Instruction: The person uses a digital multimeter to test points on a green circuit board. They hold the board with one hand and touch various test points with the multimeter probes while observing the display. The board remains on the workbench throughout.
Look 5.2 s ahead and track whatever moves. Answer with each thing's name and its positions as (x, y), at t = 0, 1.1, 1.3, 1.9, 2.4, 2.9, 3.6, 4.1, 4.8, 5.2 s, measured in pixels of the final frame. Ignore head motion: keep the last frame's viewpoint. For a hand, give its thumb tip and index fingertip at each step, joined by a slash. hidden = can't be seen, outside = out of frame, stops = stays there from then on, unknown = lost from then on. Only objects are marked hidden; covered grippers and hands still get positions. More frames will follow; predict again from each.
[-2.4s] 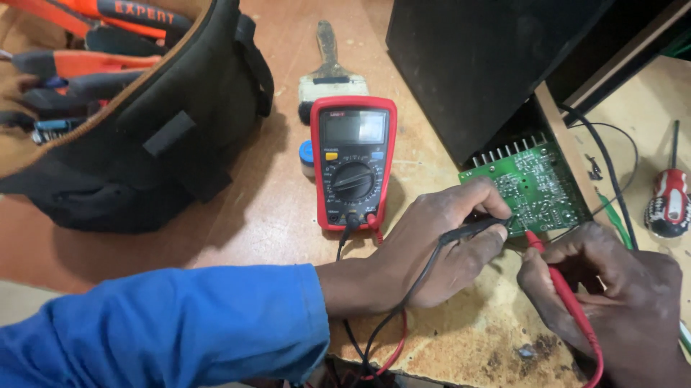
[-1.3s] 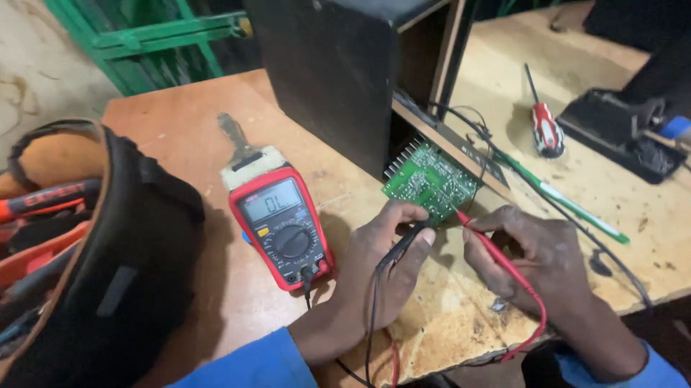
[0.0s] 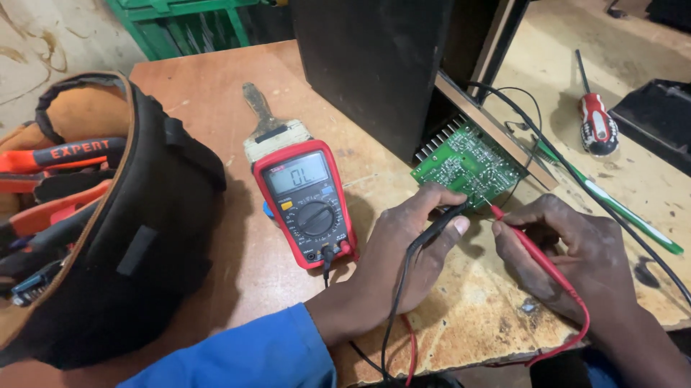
left hand: (466, 218)/(465, 202) (466, 218)/(465, 203) (466, 217)/(460, 208) (457, 214)/(451, 206) (459, 214)/(452, 206) (456, 216)/(453, 207) (456, 216)/(452, 207) (468, 226)/(464, 220) (456, 216)/(452, 203) (456, 215)/(453, 205)
right hand: (499, 233)/(510, 229) (497, 231)/(506, 227) (498, 233)/(506, 229) (491, 240)/(491, 222) (488, 241)/(490, 224) (487, 240)/(491, 226) (488, 238)/(491, 226) (490, 236)/(493, 223) (493, 238)/(495, 222) (487, 239)/(488, 222)

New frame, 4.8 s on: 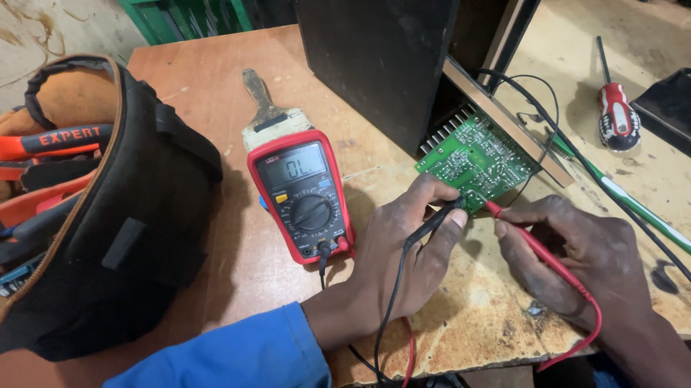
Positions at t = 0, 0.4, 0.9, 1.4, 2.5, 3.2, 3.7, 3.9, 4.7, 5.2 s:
left hand: (461, 213)/(457, 199) (460, 213)/(458, 201) (462, 213)/(459, 202) (464, 217)/(463, 204) (468, 220)/(465, 209) (469, 220)/(466, 208) (468, 220)/(465, 211) (469, 220)/(466, 211) (469, 214)/(465, 191) (468, 215)/(465, 194)
right hand: (500, 237)/(503, 219) (493, 238)/(495, 219) (495, 240)/(496, 224) (507, 239)/(512, 234) (504, 238)/(509, 231) (506, 238)/(509, 234) (508, 234)/(513, 227) (507, 233)/(514, 225) (509, 226)/(513, 213) (509, 226)/(513, 212)

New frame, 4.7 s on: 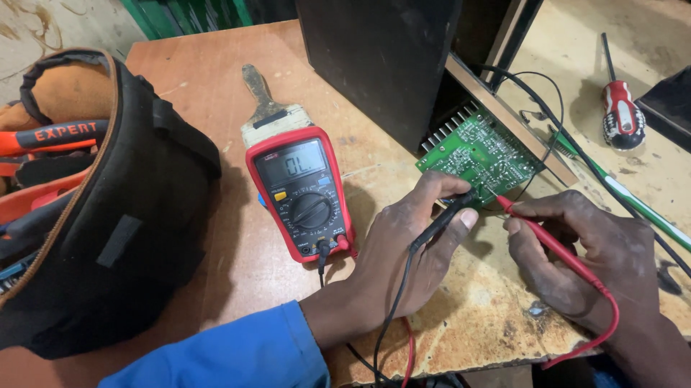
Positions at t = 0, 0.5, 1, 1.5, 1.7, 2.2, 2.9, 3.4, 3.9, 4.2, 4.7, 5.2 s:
red multimeter probe: (545, 237) (545, 237) (544, 236) (544, 236) (552, 241) (556, 247) (555, 244) (555, 244) (558, 244) (559, 242) (549, 242) (542, 241)
left hand: (471, 212)/(467, 189) (471, 214)/(467, 193) (471, 212)/(467, 194) (472, 213)/(468, 194) (471, 213)/(468, 194) (475, 218)/(473, 199) (478, 221)/(476, 197) (478, 221)/(474, 199) (477, 221)/(475, 199) (476, 220)/(476, 200) (464, 212)/(459, 200) (464, 214)/(458, 199)
right hand: (511, 225)/(516, 211) (511, 224)/(515, 211) (513, 224)/(515, 211) (512, 225)/(514, 210) (519, 225)/(521, 213) (522, 230)/(526, 224) (524, 227)/(523, 220) (524, 229)/(525, 221) (524, 227)/(527, 221) (524, 226)/(527, 218) (512, 229)/(519, 219) (507, 228)/(509, 215)

